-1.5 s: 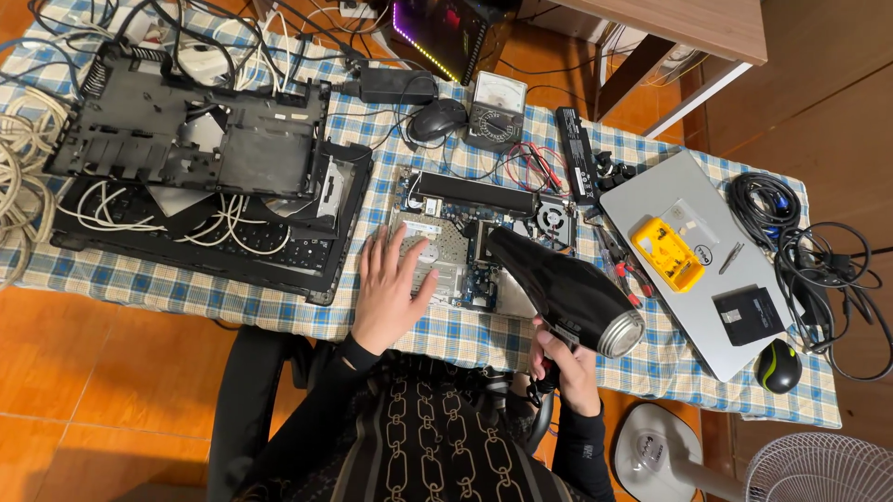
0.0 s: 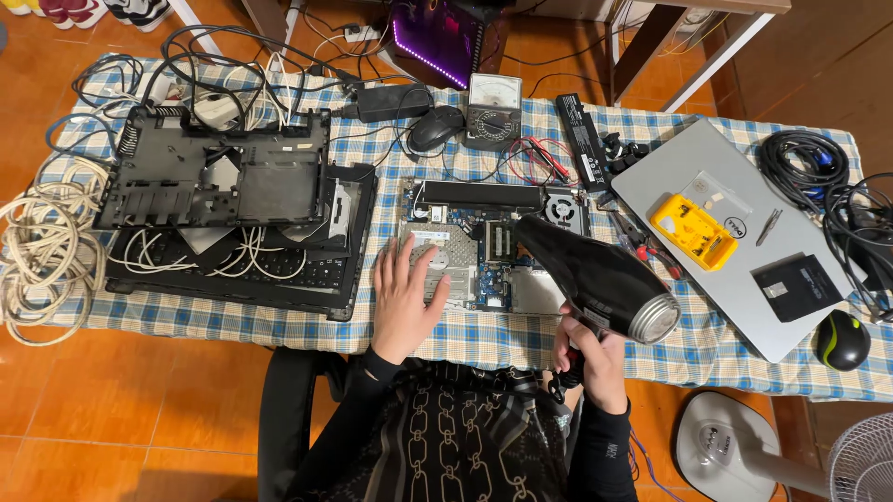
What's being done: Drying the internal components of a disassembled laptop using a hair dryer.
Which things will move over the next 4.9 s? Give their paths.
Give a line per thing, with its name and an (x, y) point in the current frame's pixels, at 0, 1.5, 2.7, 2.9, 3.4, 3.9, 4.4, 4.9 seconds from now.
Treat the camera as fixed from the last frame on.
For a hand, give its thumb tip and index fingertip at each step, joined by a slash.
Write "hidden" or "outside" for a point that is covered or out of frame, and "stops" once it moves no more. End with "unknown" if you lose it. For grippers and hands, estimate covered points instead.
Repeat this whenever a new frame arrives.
left hand: (443, 280)/(431, 251) (447, 281)/(435, 251) (427, 271)/(403, 234) (423, 271)/(404, 235) (454, 283)/(442, 247) (450, 291)/(446, 255) (453, 293)/(443, 253) (473, 325)/(432, 251)
right hand: (573, 322)/(563, 311) (584, 320)/(574, 309) (630, 360)/(618, 350) (633, 369)/(622, 358) (640, 368)/(629, 357) (641, 365)/(629, 354) (638, 372)/(625, 361) (640, 371)/(625, 360)

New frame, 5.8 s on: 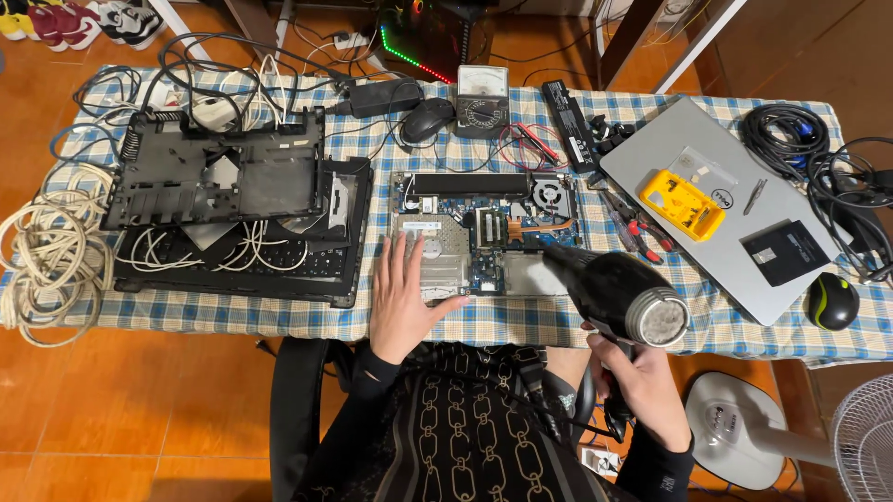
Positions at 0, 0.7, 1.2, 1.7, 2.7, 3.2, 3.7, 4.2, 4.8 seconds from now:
left hand: (464, 301)/(417, 239) (463, 302)/(420, 241) (449, 378)/(437, 319) outside outside/(490, 501) outside/(508, 490) outside (404, 468)/(432, 493) (405, 296)/(398, 265)
right hand: (594, 341)/(584, 331) (611, 332)/(596, 322) (612, 321)/(597, 311) (608, 327)/(594, 314) (617, 327)/(605, 314) (627, 334)/(614, 323) (626, 338)/(614, 327) (620, 336)/(607, 327) (576, 351)/(564, 342)

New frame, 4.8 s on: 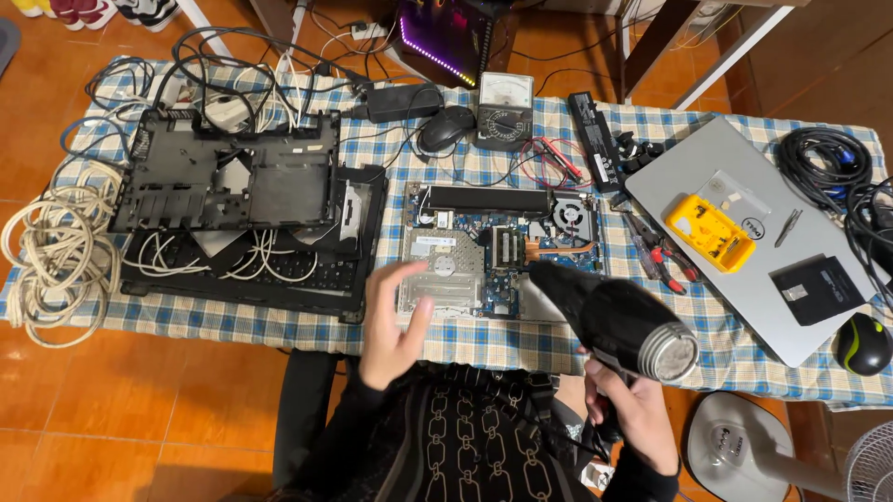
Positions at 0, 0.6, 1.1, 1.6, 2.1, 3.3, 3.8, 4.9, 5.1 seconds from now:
left hand: (425, 303)/(419, 271) (404, 274)/(401, 251) (399, 264)/(400, 244) (396, 272)/(397, 253) (398, 299)/(398, 274) (397, 294)/(400, 272) (403, 292)/(405, 269) stops
right hand: (594, 368)/(582, 356) (562, 351)/(551, 338) (566, 355)/(552, 341) (536, 346)/(525, 335) (505, 328)/(495, 316) (494, 304)/(484, 290) (480, 298)/(468, 287) (474, 287)/(461, 275) (473, 286)/(462, 276)

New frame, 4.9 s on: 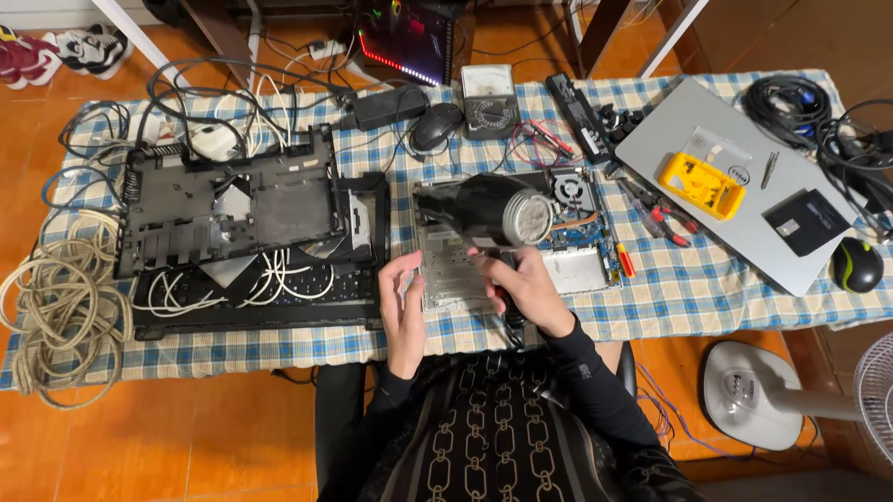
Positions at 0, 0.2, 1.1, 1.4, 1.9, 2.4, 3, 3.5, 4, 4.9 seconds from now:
left hand: (417, 279)/(414, 259) (418, 282)/(415, 263) (415, 277)/(405, 261) (408, 281)/(418, 273) (409, 287)/(438, 295) (388, 291)/(441, 304) (369, 298)/(433, 307) (474, 295)/(453, 261) (469, 291)/(459, 259) (478, 293)/(461, 260)
right hand: (483, 262)/(469, 255) (483, 262)/(469, 256) (496, 278)/(482, 268) (524, 285)/(506, 277) (547, 287)/(532, 280) (592, 267)/(580, 260) (616, 246)/(607, 241) (612, 251)/(602, 245) (620, 250)/(608, 243) (604, 250)/(595, 245)

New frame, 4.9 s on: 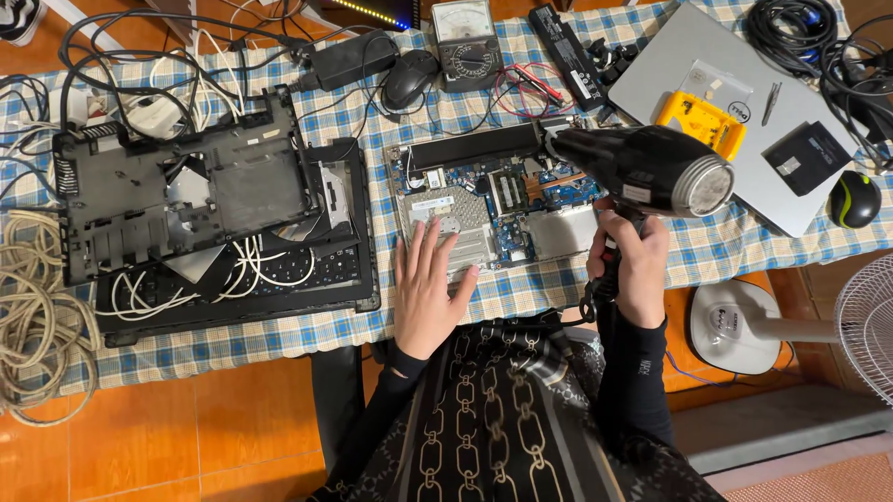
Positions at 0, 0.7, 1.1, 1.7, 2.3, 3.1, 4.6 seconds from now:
left hand: (473, 270)/(451, 236) (473, 270)/(450, 235) (474, 270)/(452, 234) (472, 269)/(435, 231) (473, 276)/(437, 236) (441, 269)/(404, 231) (436, 265)/(412, 228)
right hand: (608, 217)/(597, 212) (612, 215)/(599, 207) (602, 216)/(593, 207) (616, 210)/(602, 201) (604, 207)/(590, 202) (548, 224)/(535, 217) (649, 221)/(635, 213)

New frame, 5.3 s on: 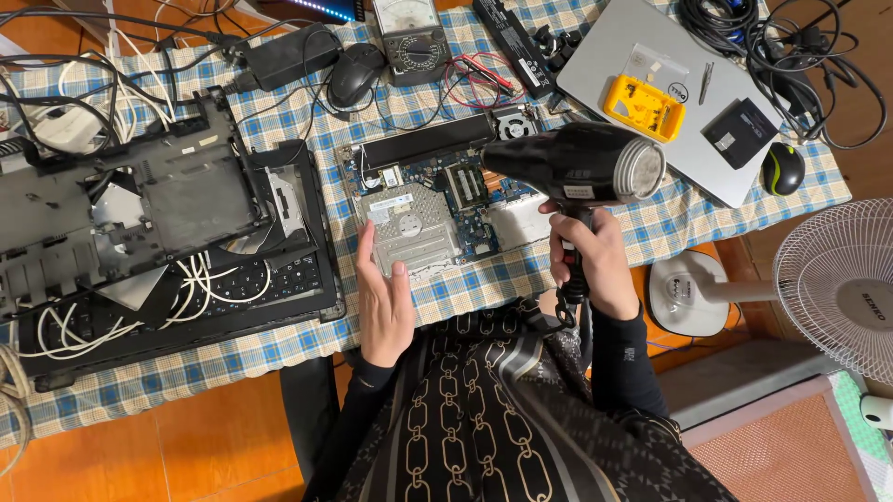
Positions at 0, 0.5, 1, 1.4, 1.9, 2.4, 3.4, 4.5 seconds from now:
left hand: (396, 262)/(368, 225) (398, 263)/(368, 225) (398, 263)/(368, 225) (386, 266)/(346, 230) (369, 268)/(336, 234) (341, 281)/(325, 236) (343, 282)/(332, 237) (345, 278)/(337, 235)
right hand: (559, 221)/(543, 213) (600, 246)/(584, 238) (638, 277)/(622, 271) (597, 296)/(581, 290) (554, 303)/(549, 310) (512, 342)/(510, 342) (512, 277)/(492, 266) (458, 260)/(435, 250)

